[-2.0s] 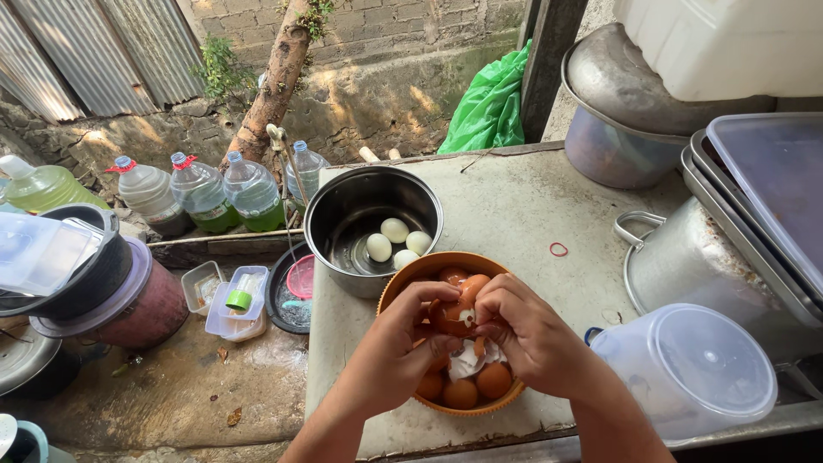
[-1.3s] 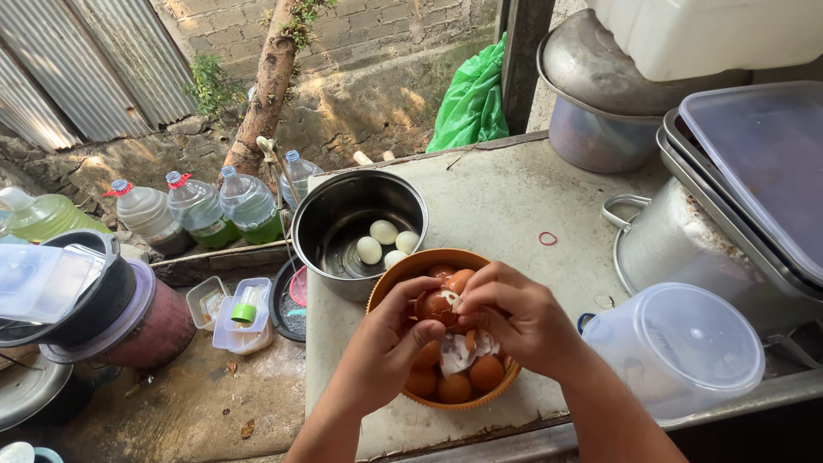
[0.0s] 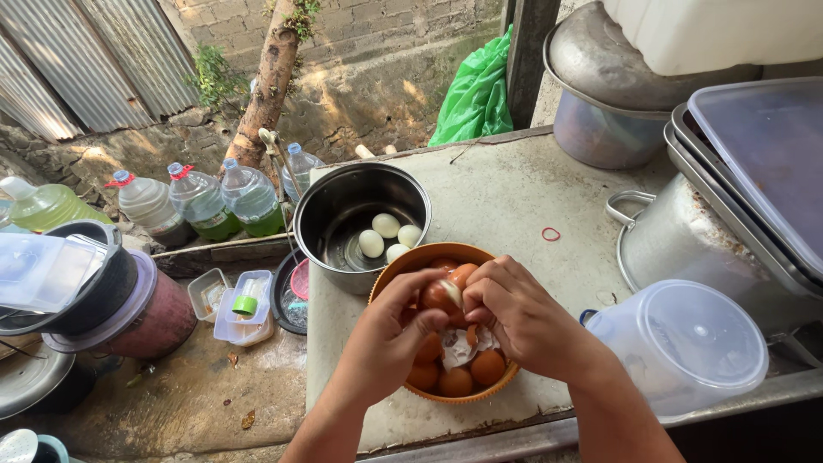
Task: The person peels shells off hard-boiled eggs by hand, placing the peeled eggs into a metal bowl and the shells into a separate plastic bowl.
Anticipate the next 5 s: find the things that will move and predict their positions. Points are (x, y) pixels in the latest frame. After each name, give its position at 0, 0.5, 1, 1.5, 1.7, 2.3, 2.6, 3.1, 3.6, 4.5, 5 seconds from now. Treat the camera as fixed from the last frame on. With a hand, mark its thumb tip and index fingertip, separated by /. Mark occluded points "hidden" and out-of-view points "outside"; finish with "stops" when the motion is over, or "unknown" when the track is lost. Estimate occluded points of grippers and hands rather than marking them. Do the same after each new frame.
hard-boiled egg: (441, 297) (438, 301) (434, 293) (445, 304) (444, 306) (443, 296) (443, 304) (434, 298) (428, 295) (438, 306) (427, 311)
left hand: (441, 315)/(443, 276) (428, 301)/(444, 274) (440, 308)/(444, 270) (443, 315)/(449, 273) (453, 332)/(453, 277) (439, 312)/(445, 271) (452, 332)/(450, 279) (423, 308)/(432, 266) (425, 310)/(430, 265) (450, 335)/(453, 282) (447, 336)/(442, 291)
right hand: (471, 314)/(472, 307) (469, 316)/(456, 300) (466, 327)/(470, 318) (468, 316)/(457, 307) (467, 318)/(469, 315) (465, 322)/(455, 288) (462, 321)/(460, 318) (476, 309)/(471, 300) (472, 300)/(469, 288) (482, 288)/(475, 287) (492, 276)/(488, 271)

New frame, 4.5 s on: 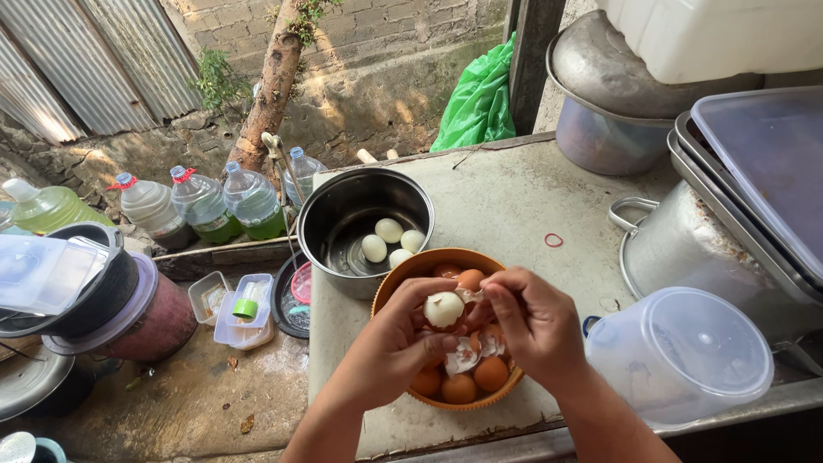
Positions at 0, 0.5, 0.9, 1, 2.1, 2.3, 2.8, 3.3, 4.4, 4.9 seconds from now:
hard-boiled egg: (444, 310) (433, 315) (442, 318) (444, 321) (445, 318) (443, 316) (457, 320) (450, 315) (434, 305) (445, 319)
left hand: (456, 339)/(459, 286) (452, 340)/(448, 295) (461, 346)/(448, 296) (462, 352)/(448, 302) (458, 342)/(449, 291) (462, 342)/(449, 295) (458, 351)/(474, 293) (458, 348)/(467, 294) (447, 329)/(440, 275) (458, 335)/(454, 302)
right hand: (489, 293)/(482, 291) (498, 280)/(495, 275) (460, 322)/(457, 294) (462, 318)/(458, 297) (484, 294)/(476, 290) (475, 308)/(466, 283) (485, 293)/(486, 296) (509, 276)/(505, 281) (572, 270)/(538, 264) (464, 331)/(457, 297)

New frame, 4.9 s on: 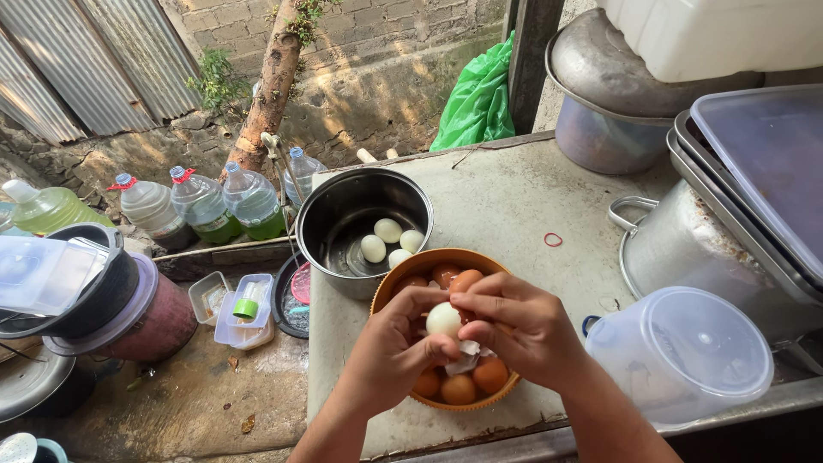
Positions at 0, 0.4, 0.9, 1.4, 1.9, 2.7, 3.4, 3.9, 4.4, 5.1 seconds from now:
hard-boiled egg: (444, 320) (450, 323) (448, 312) (450, 316) (442, 308) (440, 316) (452, 322) (449, 320) (455, 323) (467, 348)
left hand: (456, 336)/(453, 303) (463, 345)/(464, 300) (458, 336)/(460, 285) (464, 342)/(469, 291) (454, 331)/(449, 288) (455, 341)/(444, 301) (468, 345)/(452, 305) (461, 346)/(439, 321) (475, 354)/(457, 301) (465, 350)/(468, 307)
right hand: (463, 332)/(456, 298) (481, 295)/(485, 288) (466, 326)/(457, 292) (472, 302)/(477, 287) (483, 303)/(463, 279) (493, 288)/(479, 279) (470, 317)/(464, 296) (489, 288)/(478, 277) (471, 309)/(474, 290) (489, 297)/(490, 284)

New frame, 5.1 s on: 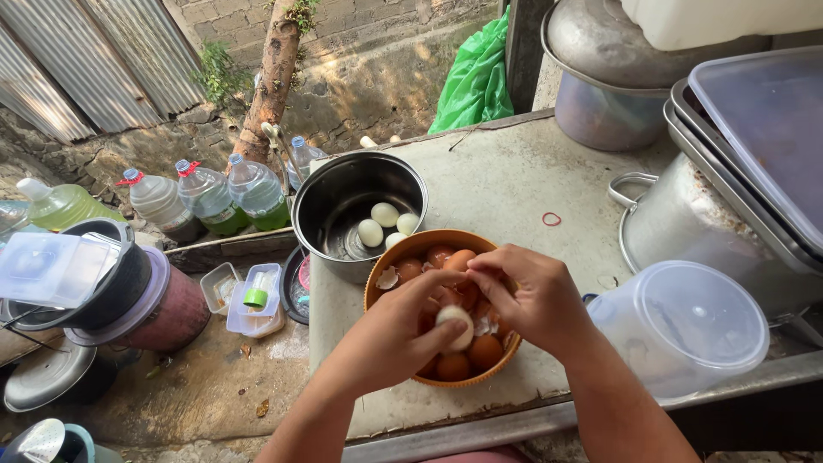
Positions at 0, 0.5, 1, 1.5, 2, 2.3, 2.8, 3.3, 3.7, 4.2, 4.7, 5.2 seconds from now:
hard-boiled egg: (453, 327) (470, 334) (458, 325) (452, 348) (454, 307) (423, 263) (400, 262) (379, 262) (364, 262) stops
brown hard-boiled egg: hidden hidden hidden hidden hidden hidden hidden hidden (438, 316) (404, 270) (408, 269) (399, 268)
left hand: (452, 329)/(455, 287) (459, 347)/(482, 317) (464, 349)/(477, 310) (450, 372)/(479, 344) (465, 334)/(478, 280) (434, 289)/(434, 243) (385, 235)/(383, 218) (419, 319)/(427, 292) (448, 341)/(425, 301) (403, 267)/(402, 247) (418, 279)/(411, 248) (387, 267)/(406, 245)
right hand: (474, 277)/(475, 264) (480, 280)/(481, 269) (478, 278)/(481, 271) (479, 277)/(481, 271) (483, 274)/(484, 265) (481, 271)/(483, 260) (482, 274)/(481, 264) (479, 277)/(477, 267) (466, 312)/(443, 265) (461, 330)/(440, 293) (453, 319)/(429, 278) (453, 362)/(411, 315)

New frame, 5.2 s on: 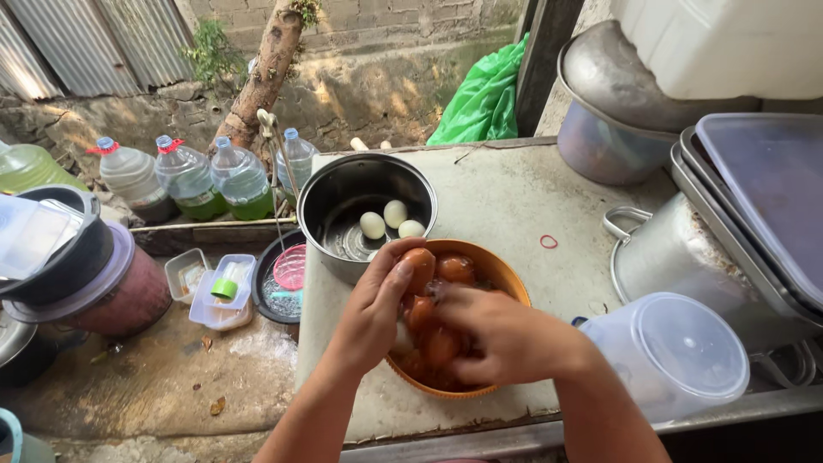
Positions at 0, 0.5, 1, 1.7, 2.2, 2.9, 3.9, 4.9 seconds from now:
brown hard-boiled egg: (417, 268) (445, 276) (444, 276) (435, 298) (432, 307) (243, 399) (383, 297) (404, 282)
brown hard-boiled egg: hidden (483, 262) (483, 261) (489, 287) (461, 296) (273, 397) (422, 329) (440, 321)
left hand: (407, 264)/(425, 245) (438, 281)/(455, 254) (442, 281)/(460, 258) (430, 301)/(438, 275) (433, 279)/(460, 278) (306, 333)/(337, 309) (350, 289)/(378, 265) (420, 273)/(433, 275)
right hand: (459, 367)/(423, 315) (485, 285)/(484, 257) (457, 303)/(456, 272) (463, 310)/(493, 265) (450, 328)/(449, 298) (280, 422)/(267, 414) (391, 343)/(401, 308) (444, 345)/(453, 303)

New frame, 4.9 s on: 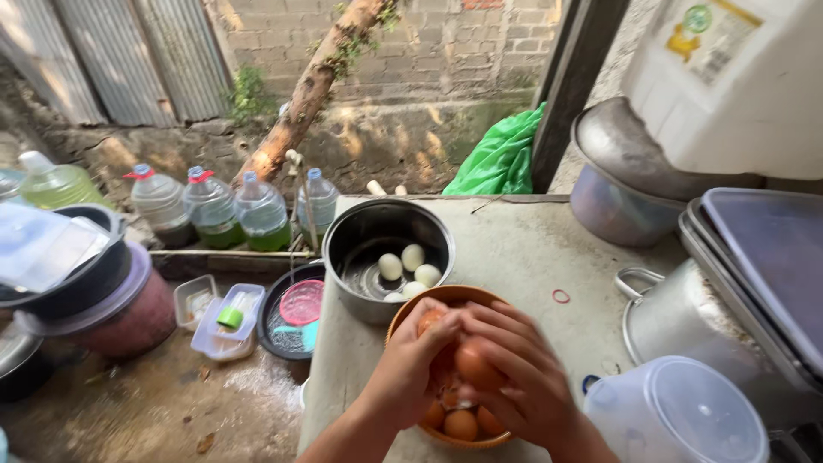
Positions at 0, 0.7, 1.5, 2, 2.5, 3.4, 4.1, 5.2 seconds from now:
brown hard-boiled egg: (432, 323) (472, 332) (465, 396) (478, 340) (478, 339) (468, 326) (478, 348) (478, 337)
brown hard-boiled egg: (478, 364) (484, 372) (534, 384) stops
left hand: (448, 316)/(459, 319) (449, 310)/(481, 314) (470, 419)/(469, 383) (480, 367)/(484, 322) (483, 360)/(483, 321) (461, 334)/(472, 308) (480, 360)/(489, 325) (477, 351)/(486, 321)
right hand: (472, 388)/(484, 348) (472, 374)/(486, 348) (511, 336)/(507, 319) (506, 341)/(496, 320) (501, 348)/(501, 333) (496, 362)/(495, 354) (507, 353)/(499, 349) (499, 352)/(501, 346)

